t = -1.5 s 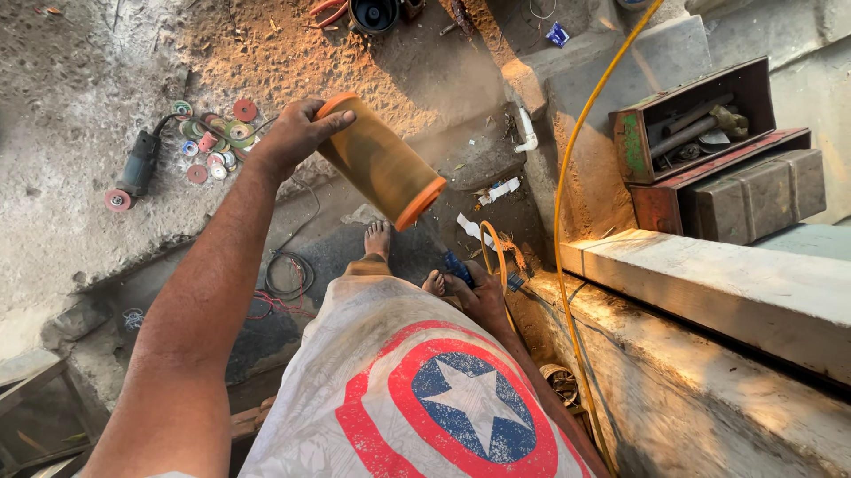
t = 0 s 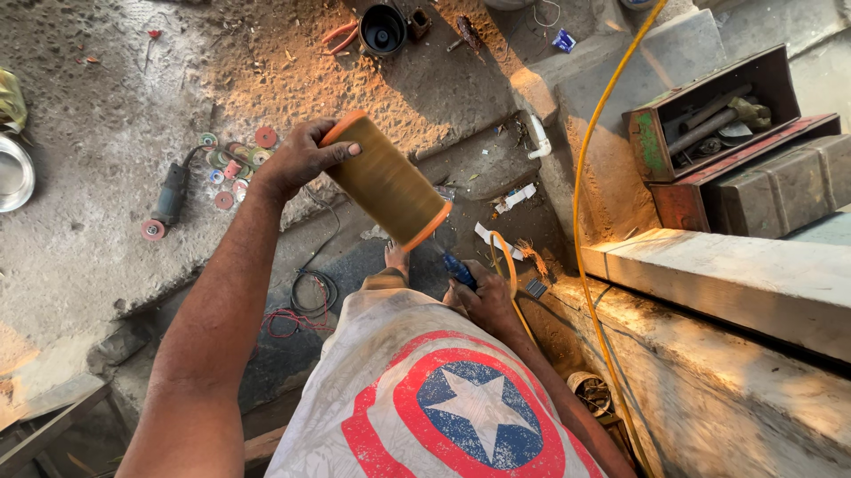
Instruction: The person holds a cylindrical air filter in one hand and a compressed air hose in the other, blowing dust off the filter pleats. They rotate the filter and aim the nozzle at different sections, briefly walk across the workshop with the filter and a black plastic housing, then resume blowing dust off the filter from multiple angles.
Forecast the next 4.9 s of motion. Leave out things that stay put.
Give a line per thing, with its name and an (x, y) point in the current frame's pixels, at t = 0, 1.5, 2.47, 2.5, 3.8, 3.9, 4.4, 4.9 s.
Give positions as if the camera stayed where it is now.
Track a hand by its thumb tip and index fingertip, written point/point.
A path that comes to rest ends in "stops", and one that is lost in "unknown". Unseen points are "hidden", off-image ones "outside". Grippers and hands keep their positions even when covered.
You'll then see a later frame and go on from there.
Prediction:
cylindrical air filter with orange ends: (386, 181) (358, 175) (375, 182) (375, 181) (363, 191) (364, 200) (389, 269) (379, 254)
blue air blow gun with yellow hose: (459, 270) (451, 270) (447, 266) (446, 266) (461, 285) (463, 294) (464, 338) (515, 312)
left hand: (356, 151)/(354, 135) (314, 132)/(318, 130) (341, 153)/(341, 133) (340, 149)/(341, 129) (322, 153)/(326, 143) (322, 164)/(327, 154) (352, 241)/(353, 220) (373, 240)/(340, 214)
right hand: (454, 281)/(459, 271) (446, 284)/(450, 274) (443, 281)/(449, 271) (443, 282)/(450, 273) (459, 299)/(465, 282) (461, 306)/(467, 291) (461, 350)/(468, 333) (509, 321)/(521, 317)

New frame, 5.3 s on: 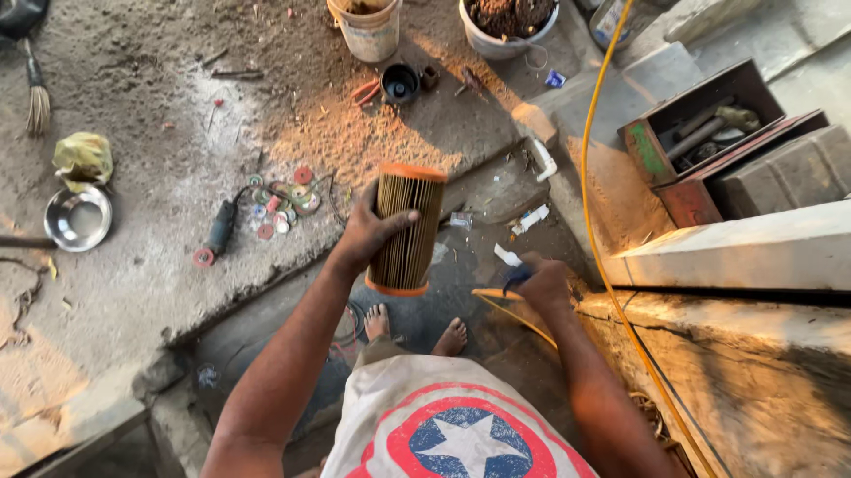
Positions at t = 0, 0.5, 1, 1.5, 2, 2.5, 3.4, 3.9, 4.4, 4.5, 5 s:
cylindrical air filter with orange ends: (406, 230) (379, 224) (372, 226) (355, 220) (352, 234) (350, 242) (353, 242) (364, 248) (354, 241) stops
blue air blow gun with yellow hose: (517, 275) (499, 263) (464, 309) (441, 328) (448, 306) (470, 279) (448, 299) (465, 281) (470, 275) (430, 331) (431, 313)
left hand: (417, 216)/(401, 182) (373, 205)/(378, 173) (345, 199)/(367, 175) (316, 194)/(370, 190) (312, 197)/(369, 205) (316, 211)/(356, 198) (318, 221)/(360, 195) (335, 226)/(374, 207) (325, 202)/(370, 209) (322, 224)/(366, 205) (318, 213)/(371, 211)
right hand: (505, 288)/(508, 279) (474, 274)/(485, 272) (459, 315)/(468, 290) (468, 302)/(459, 285) (443, 305)/(455, 290) (455, 305)/(461, 285) (444, 298)/(452, 287) (444, 288)/(455, 273) (451, 291)/(445, 270) (446, 320)/(449, 297) (440, 306)/(437, 293)

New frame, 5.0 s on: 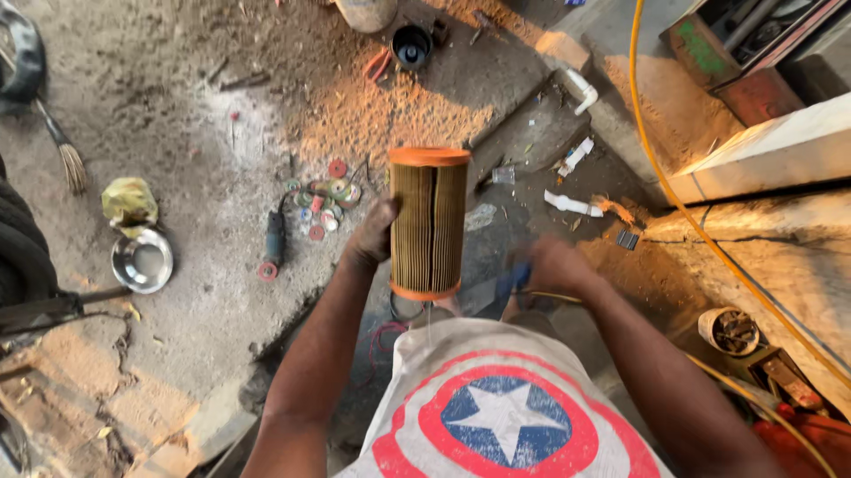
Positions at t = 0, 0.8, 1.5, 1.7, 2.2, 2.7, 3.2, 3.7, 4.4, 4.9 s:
cylindrical air filter with orange ends: (428, 223) (437, 226) (421, 234) (422, 230) (419, 236) (421, 242) (419, 222) (395, 220) (453, 254) (457, 234)
blue air blow gun with yellow hose: (513, 280) (538, 233) (540, 232) (520, 260) (528, 245) (527, 243) (529, 231) (536, 243) (572, 260) (570, 279)
left hand: (389, 207)/(434, 191) (405, 201)/(431, 184) (390, 214)/(420, 185) (381, 201)/(426, 187) (376, 202)/(417, 185) (376, 192)/(427, 195) (420, 190)/(411, 169) (353, 163)/(399, 164) (428, 209)/(455, 204) (414, 238)/(403, 195)
right hand: (522, 270)/(515, 258) (531, 258)/(521, 242) (527, 256)/(513, 251) (514, 262)/(516, 255) (521, 258)/(512, 244) (511, 265)/(504, 251) (518, 265)/(510, 251) (512, 271)/(511, 262) (565, 291)/(556, 280) (562, 297)/(568, 286)

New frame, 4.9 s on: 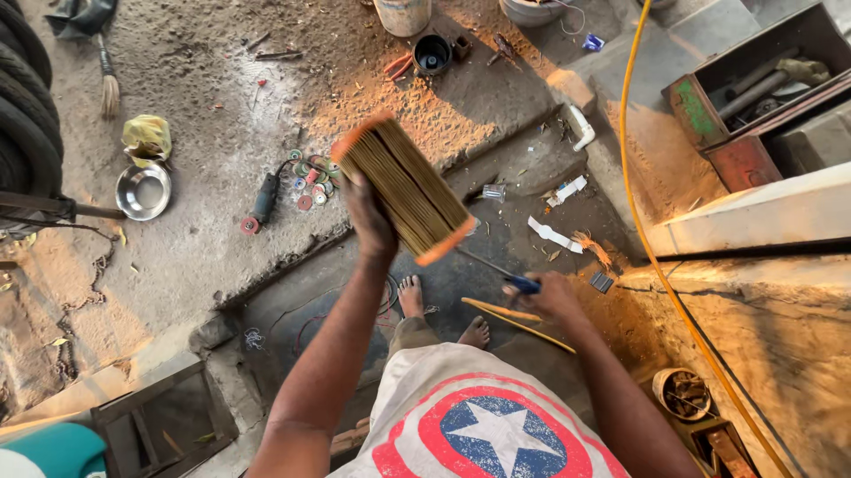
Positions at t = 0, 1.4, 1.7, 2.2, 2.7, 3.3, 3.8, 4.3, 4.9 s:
cylindrical air filter with orange ends: (404, 190) (446, 244) (457, 234) (483, 238) (477, 184) (464, 154) (459, 153) (448, 159) (437, 155)
blue air blow gun with yellow hose: (521, 283) (506, 304) (517, 303) (531, 298) (527, 262) (513, 244) (505, 242) (493, 245) (487, 247)
left hand: (359, 178)/(366, 146) (426, 189)/(432, 198) (435, 191)/(430, 191) (466, 203)/(457, 199) (467, 148)/(459, 144) (450, 126)/(449, 117) (443, 120)/(443, 112) (435, 125)/(431, 119) (425, 115)/(424, 113)
right hand: (509, 298)/(518, 290) (499, 314)/(506, 308) (509, 313)/(517, 315) (517, 301)/(522, 304) (516, 274)/(525, 278) (502, 253)/(511, 263) (491, 250)/(501, 263) (481, 253)/(493, 261) (476, 256)/(487, 263)

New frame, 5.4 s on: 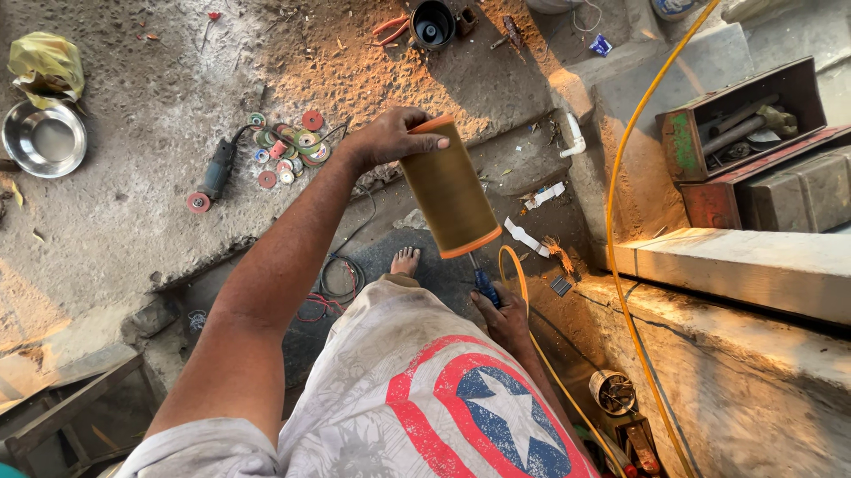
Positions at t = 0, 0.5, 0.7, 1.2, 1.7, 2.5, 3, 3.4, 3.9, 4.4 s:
cylindrical air filter with orange ends: (448, 187) (444, 184) (439, 175) (436, 172) (431, 171) (460, 173) (459, 166) (456, 159) (479, 195) (494, 222)
blue air blow gun with yellow hose: (485, 285) (484, 287) (486, 288) (484, 289) (484, 291) (485, 259) (482, 255) (508, 289) (537, 272) (559, 280)
left hand: (446, 143)/(435, 130) (437, 137)/(427, 127) (427, 124)/(420, 120) (423, 129)/(412, 115) (418, 121)/(408, 117) (448, 133)/(443, 108) (446, 134)/(400, 96) (482, 151)/(454, 105) (493, 169)/(495, 130) (498, 179)/(512, 158)
right hand: (473, 294)/(483, 302) (472, 296)/(481, 302) (473, 296)/(484, 304) (471, 298)/(478, 299) (471, 300)/(480, 310) (474, 264)/(473, 261) (470, 263)/(477, 260) (531, 270)/(541, 262) (530, 259)/(539, 265) (528, 289)/(533, 283)

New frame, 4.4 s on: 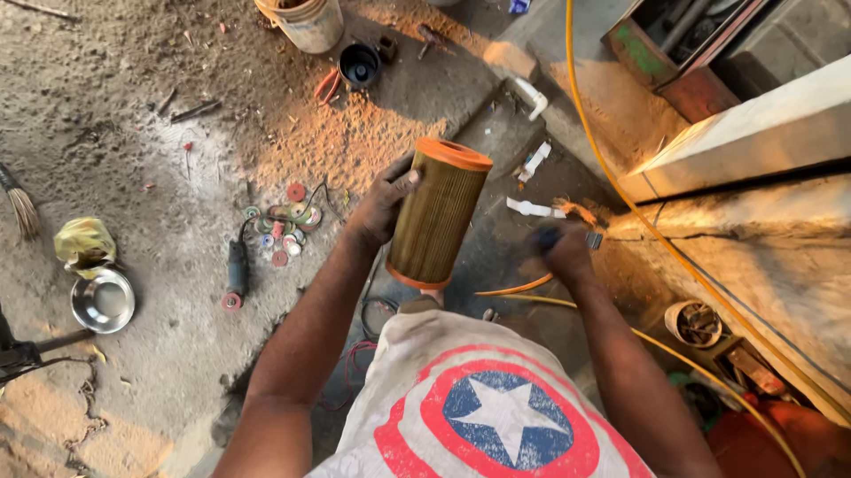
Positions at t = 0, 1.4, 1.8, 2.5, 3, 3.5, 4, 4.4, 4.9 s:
cylindrical air filter with orange ends: (437, 214) (488, 309) (480, 314) (446, 315) (441, 314) (444, 318) (437, 331) (400, 334) (425, 310)
blue air blow gun with yellow hose: (547, 239) (548, 346) (565, 322) (549, 324) (551, 334) (542, 336) (536, 339) (499, 377) (510, 366)
left hand: (414, 176)/(432, 151) (467, 276)/(490, 260) (464, 294)/(474, 259) (415, 286)/(454, 278) (402, 294)/(446, 276) (405, 302)/(444, 277) (393, 310)/(437, 276) (374, 303)/(439, 282) (444, 288)/(393, 247)
right hand: (522, 260)/(524, 252) (562, 334)/(558, 324) (549, 335)/(547, 328) (524, 333)/(531, 330) (520, 334)/(527, 331) (521, 337)/(528, 334) (512, 345)/(521, 342) (500, 371)/(500, 364) (517, 359)/(517, 349)

